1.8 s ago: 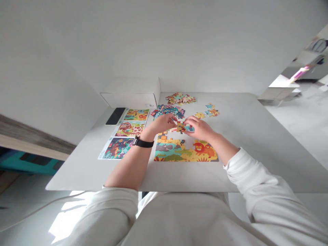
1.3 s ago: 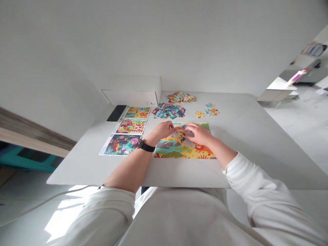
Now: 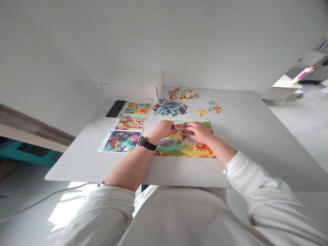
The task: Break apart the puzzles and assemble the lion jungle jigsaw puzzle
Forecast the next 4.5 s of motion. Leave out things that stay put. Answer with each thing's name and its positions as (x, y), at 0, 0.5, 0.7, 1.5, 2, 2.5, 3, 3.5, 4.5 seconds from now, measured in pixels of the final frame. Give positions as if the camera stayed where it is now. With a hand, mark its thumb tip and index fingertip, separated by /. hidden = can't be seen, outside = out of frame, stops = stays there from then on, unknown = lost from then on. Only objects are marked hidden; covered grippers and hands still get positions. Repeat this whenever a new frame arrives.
yellow puzzle piece: (202, 112) (202, 112) (202, 112) (202, 112) (202, 112) (201, 111) (199, 112) (193, 121) (192, 127)
left hand: (175, 131)/(174, 131) (176, 131)/(174, 131) (175, 131)/(174, 131) (182, 132)/(184, 127) (178, 128)/(183, 127) (181, 129)/(183, 128) (181, 129)/(183, 128) (183, 123)/(183, 118) (188, 125)/(182, 128)
right hand: (185, 134)/(183, 132) (186, 134)/(183, 134) (187, 134)/(183, 135) (187, 133)/(184, 134) (206, 113)/(203, 111) (205, 114)/(199, 108) (202, 114)/(197, 105) (193, 118)/(193, 111) (194, 123)/(195, 124)

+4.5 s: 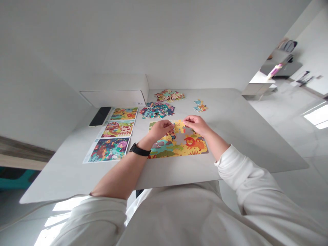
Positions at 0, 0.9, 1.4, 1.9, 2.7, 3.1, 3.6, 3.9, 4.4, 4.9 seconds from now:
yellow puzzle piece: (179, 127) (180, 137) (180, 139) (179, 140) (179, 140) (178, 141) (178, 139) stops
left hand: (176, 126)/(172, 129) (170, 126)/(172, 129) (173, 131)/(173, 131) (174, 137)/(174, 135) (175, 139)/(173, 134) (174, 137)/(173, 134) (175, 137)/(173, 134) (172, 127)/(169, 132) stops
right hand: (182, 123)/(183, 123) (181, 134)/(183, 132) (182, 136)/(184, 134) (183, 136)/(183, 135) (182, 138)/(183, 136) (183, 144)/(181, 136) (183, 143)/(181, 137) (196, 114)/(196, 114) (203, 111)/(206, 110) (203, 107)/(205, 108)

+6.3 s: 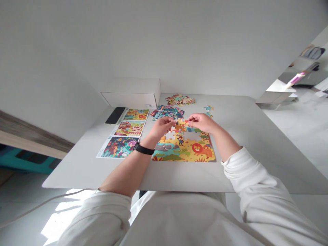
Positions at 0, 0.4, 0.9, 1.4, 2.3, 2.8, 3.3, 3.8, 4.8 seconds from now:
orange and yellow puzzle piece: (181, 125) (182, 126) (181, 129) (175, 127) (168, 136) (167, 137) (167, 137) (167, 136) (169, 135)
left hand: (177, 121)/(173, 124) (177, 124)/(173, 127) (177, 125)/(171, 129) (168, 116)/(164, 124) (165, 135)/(161, 134) (165, 136)/(161, 134) (165, 136)/(161, 133) (167, 136)/(161, 133) (167, 126)/(163, 128)
right hand: (186, 124)/(187, 124) (187, 123)/(188, 124) (185, 126)/(187, 125) (179, 124)/(181, 123) (173, 132)/(174, 132) (173, 134)/(173, 133) (173, 137)/(172, 133) (173, 139)/(172, 133) (181, 123)/(181, 121)

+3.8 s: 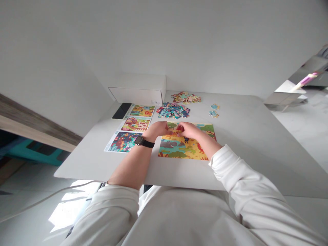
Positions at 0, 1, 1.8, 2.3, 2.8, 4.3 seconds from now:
light blue elephant puzzle piece: (214, 113) (214, 113) (212, 113) (210, 114) (208, 114) (191, 127)
left hand: (172, 134)/(167, 131) (172, 124)/(169, 125) (175, 124)/(171, 126) (176, 125)/(173, 126) (175, 125)/(173, 127) (189, 127)/(185, 127)
right hand: (178, 136)/(177, 130) (187, 121)/(187, 119) (212, 117)/(215, 114) unknown

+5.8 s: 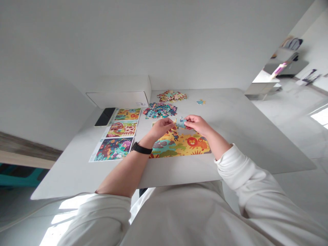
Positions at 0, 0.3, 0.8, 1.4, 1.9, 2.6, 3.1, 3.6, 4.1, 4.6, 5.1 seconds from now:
light blue elephant puzzle piece: (180, 123) (183, 124) (181, 126) (184, 122) (196, 120) (186, 127) (181, 128) (181, 128) (181, 128) (181, 127) (181, 122)
left hand: (178, 124)/(173, 127) (180, 130)/(177, 132) (179, 128)/(177, 128) (175, 125)/(173, 126) (172, 126)/(174, 125) (174, 131)/(176, 128) (175, 133)/(176, 129) (175, 134)/(177, 129) (175, 134)/(177, 130) (175, 134)/(177, 129) (176, 129)/(175, 121)
right hand: (182, 124)/(184, 122) (185, 120)/(186, 120) (181, 125)/(181, 124) (187, 120)/(189, 119) (197, 117)/(198, 116) (188, 126)/(190, 125) (184, 126)/(186, 126) (183, 127)/(184, 126) (183, 127)/(184, 127) (184, 126)/(185, 125) (183, 122)/(187, 122)

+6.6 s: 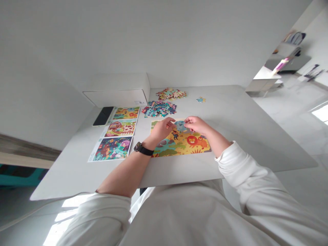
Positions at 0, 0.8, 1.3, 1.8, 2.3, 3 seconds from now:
left hand: (174, 126)/(175, 123) (174, 132)/(177, 130) stops

